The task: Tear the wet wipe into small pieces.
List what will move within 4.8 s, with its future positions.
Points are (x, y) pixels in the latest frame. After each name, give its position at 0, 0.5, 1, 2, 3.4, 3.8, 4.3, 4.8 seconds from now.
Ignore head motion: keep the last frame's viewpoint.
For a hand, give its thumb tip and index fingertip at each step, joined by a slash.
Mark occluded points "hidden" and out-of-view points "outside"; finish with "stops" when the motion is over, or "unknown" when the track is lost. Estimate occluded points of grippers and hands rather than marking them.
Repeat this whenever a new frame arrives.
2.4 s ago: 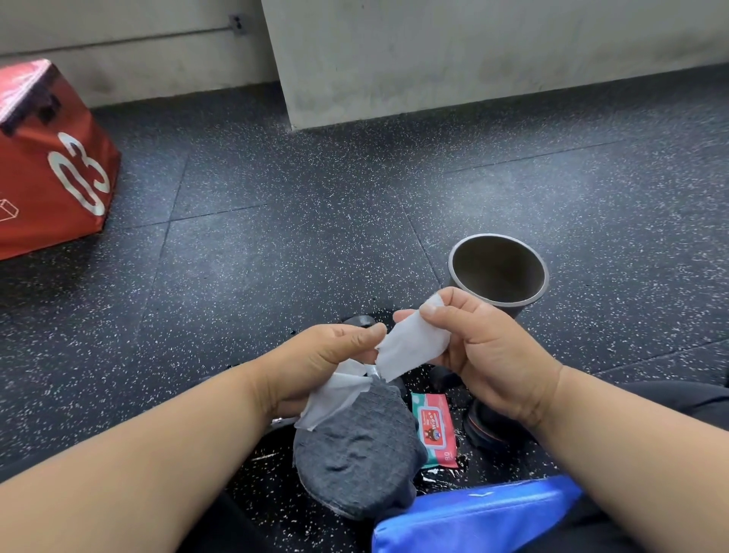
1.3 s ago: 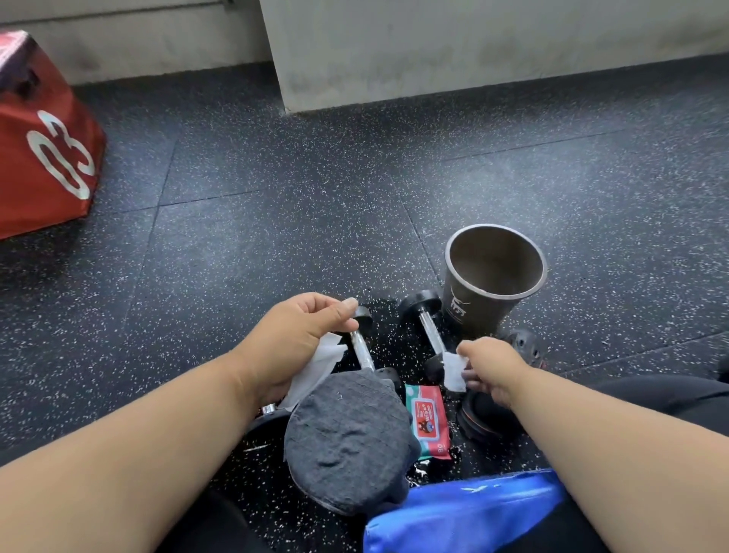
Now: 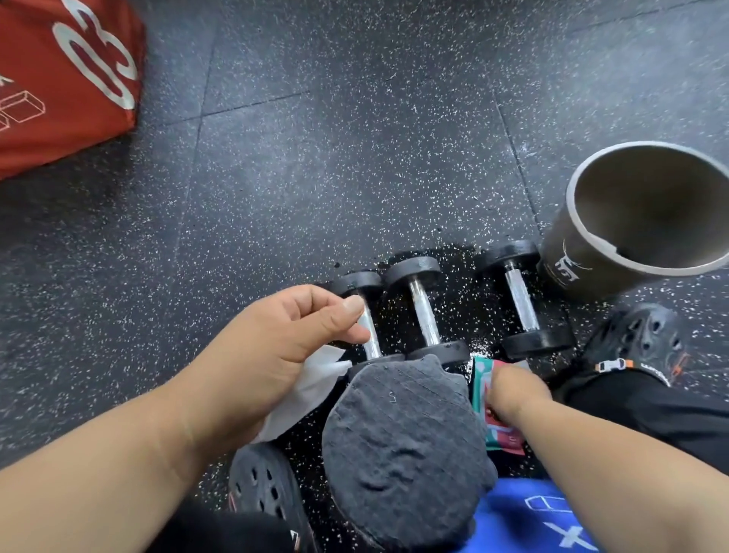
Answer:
small white wet wipe piece: (519, 366) (488, 396) (497, 406) stops
larger white wet wipe piece: (305, 390) (300, 403) (333, 422) (427, 419) (430, 395) (438, 458) (454, 426) (446, 435)
left hand: (357, 303)/(359, 327) (362, 308)/(357, 327) (411, 314)/(400, 331) (405, 368)/(410, 342) (428, 372)/(434, 287) (449, 435)/(465, 338) (432, 412)/(457, 339) (436, 401)/(454, 336)
right hand: (494, 389)/(496, 393) (495, 422)/(497, 412) (471, 337)/(491, 349) (472, 441)/(482, 410) (472, 387)/(472, 321) (467, 386)/(476, 353) (519, 355)/(499, 355) (435, 378)/(482, 382)

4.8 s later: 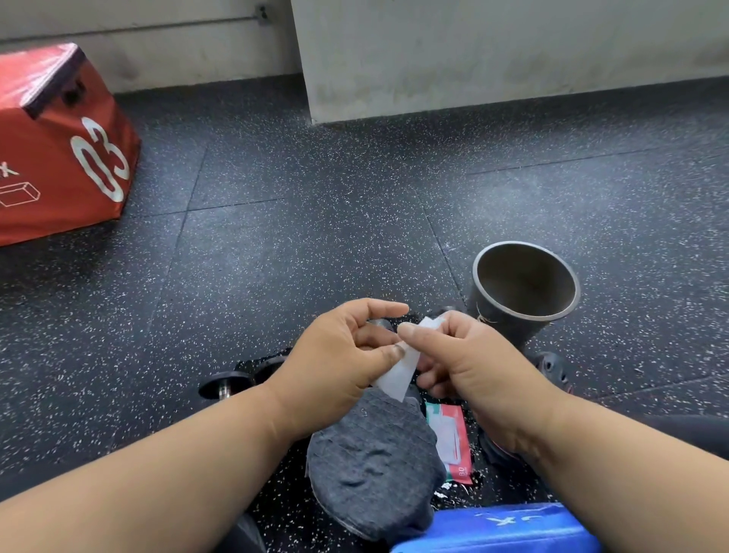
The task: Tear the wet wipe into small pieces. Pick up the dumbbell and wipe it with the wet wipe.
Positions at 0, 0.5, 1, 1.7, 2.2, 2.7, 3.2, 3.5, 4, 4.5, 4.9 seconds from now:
larger white wet wipe piece: (404, 364) (412, 353) (407, 366) (410, 358) (397, 357) (393, 358) (383, 344) (398, 341) (418, 361) (440, 357) (404, 384)
black dumbbell with chrome handle: (224, 389) (224, 389) (224, 389) (224, 389) (224, 389) (221, 408) (227, 417) (227, 416) (212, 408) (338, 417) (397, 430)
left hand: (398, 350)/(405, 313) (424, 379)/(417, 324) (404, 365)/(411, 314) (382, 366)/(386, 331) (355, 365)/(355, 332) (229, 367)/(219, 362) (240, 389)/(238, 373) (219, 387)/(222, 382) (179, 383)/(180, 368) (275, 354)/(299, 335) (354, 365)/(367, 355)
right hand: (397, 326)/(420, 337) (417, 313)/(408, 341) (408, 354)/(398, 352) (420, 361)/(402, 328) (406, 356)/(390, 362) (402, 356)/(381, 356) (397, 342)/(376, 336) (413, 344)/(394, 345) (428, 357)/(431, 356) (456, 356)/(428, 356) (402, 376)/(395, 384)

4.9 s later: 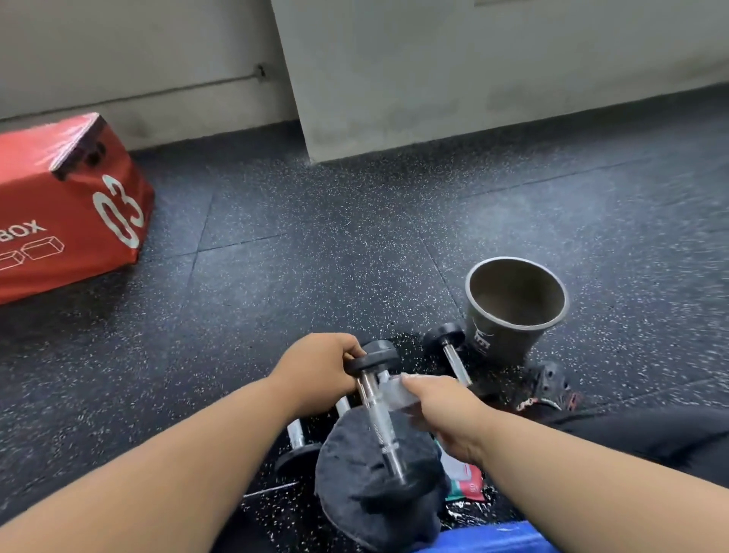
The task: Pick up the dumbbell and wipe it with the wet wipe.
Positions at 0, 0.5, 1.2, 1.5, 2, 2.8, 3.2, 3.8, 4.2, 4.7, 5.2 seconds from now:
larger white wet wipe piece: (399, 393) (387, 381) (365, 394) (365, 399) (362, 390) (363, 388) (362, 393) (367, 419) (364, 393) (363, 416) (364, 416)
black dumbbell with chrome handle: (382, 422) (366, 420) (367, 425) (366, 427) (369, 443) (379, 444) (369, 453) (371, 441) (373, 444) (371, 445) (368, 439)
left hand: (351, 378)/(362, 368) (345, 376)/(361, 361) (343, 379)/(361, 363) (354, 384)/(365, 363) (368, 364)/(371, 376) (380, 366)/(381, 373) (378, 366)/(379, 375) stops
right hand: (396, 385)/(391, 394) (403, 375)/(369, 378) (355, 381)/(353, 391) (355, 385)/(349, 398) (342, 394)/(353, 400) (341, 403)/(341, 405) (366, 429)/(355, 415) (347, 415)/(339, 418) (346, 410)/(346, 409) (350, 418)/(350, 431) (335, 409)/(334, 408)

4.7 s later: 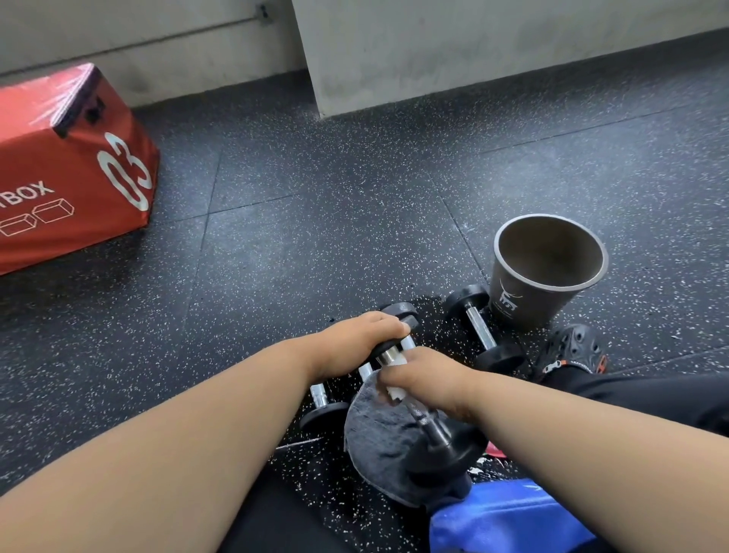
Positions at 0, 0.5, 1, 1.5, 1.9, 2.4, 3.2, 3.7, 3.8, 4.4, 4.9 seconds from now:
larger white wet wipe piece: (395, 379) (397, 379) (397, 371) (396, 358) (396, 354) (393, 357) (401, 373) (403, 372) (399, 372) (398, 371) (409, 392)
right hand: (382, 380)/(382, 392) (368, 371)/(365, 370) (388, 363)/(384, 368) (363, 394)/(362, 376) (381, 366)/(387, 371) (381, 360)/(402, 379) (392, 369)/(403, 386) (427, 361)/(406, 369) (413, 364)/(407, 363) (390, 391)/(399, 372) (404, 414)/(404, 408)

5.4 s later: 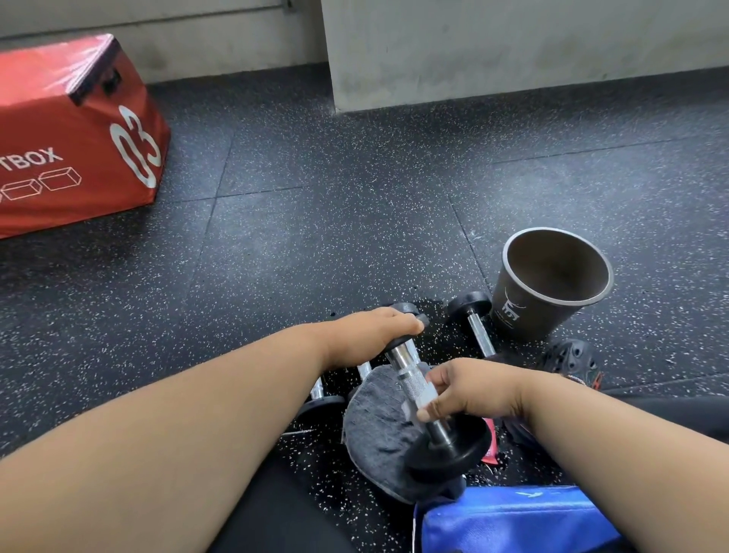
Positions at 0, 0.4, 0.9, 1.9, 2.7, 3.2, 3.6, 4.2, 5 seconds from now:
larger white wet wipe piece: (419, 391) (415, 392) (409, 398) (424, 382) (429, 383) (419, 391) (422, 392) (447, 413) (454, 444)
black dumbbell with chrome handle: (420, 392) (420, 395) (417, 393) (436, 391) (440, 392) (423, 390) (418, 373) (443, 400) (446, 416)
left hand: (424, 322)/(415, 329) (426, 326)/(416, 330) (425, 322)/(414, 333) (439, 322)/(428, 350) (448, 324)/(435, 349) (424, 321)/(409, 349) (402, 322)/(409, 331) (450, 324)/(418, 339) (457, 356)/(428, 354)
right hand: (419, 420)/(418, 412) (395, 392)/(388, 384) (426, 397)/(398, 396) (411, 396)/(427, 375) (419, 396)/(436, 396) (420, 418)/(430, 408) (419, 411)/(431, 408) (465, 436)/(437, 406) (456, 455)/(452, 447)

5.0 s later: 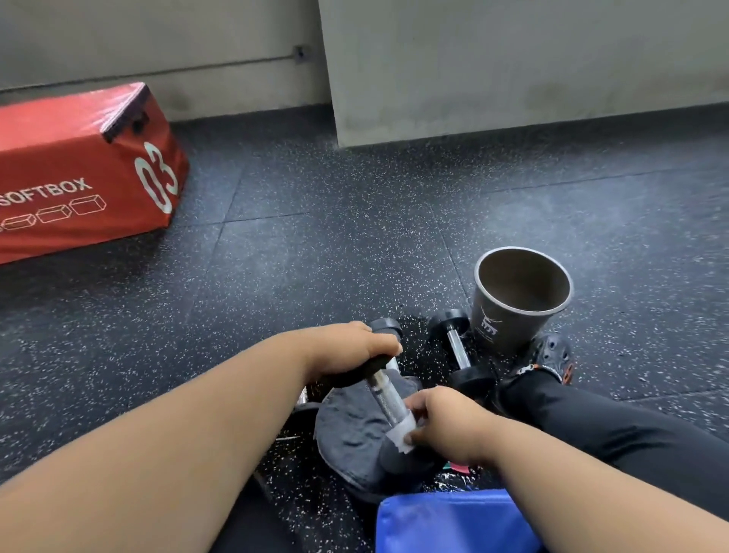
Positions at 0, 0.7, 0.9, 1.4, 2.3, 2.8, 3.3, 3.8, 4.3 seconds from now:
larger white wet wipe piece: (402, 432) (397, 429) (395, 427) (383, 412) (386, 394) (386, 384) (400, 416) stops
black dumbbell with chrome handle: (391, 402) (383, 393) (383, 393) (384, 389) (387, 381) stops
left hand: (399, 349)/(380, 351) (393, 338)/(382, 341) (394, 337)/(382, 342) (393, 334)/(382, 344) (409, 328)/(398, 332) (407, 331)/(395, 336) (400, 328)/(389, 341) (397, 328)/(387, 343) (402, 328)/(391, 336)
right hand: (404, 442)/(399, 434) (405, 446)/(393, 425) (388, 438)/(412, 420) (394, 434)/(396, 426) (368, 416)/(378, 398) (353, 402)/(363, 390) (387, 427)/(406, 410) (392, 423)/(394, 403) (389, 422)/(409, 405)

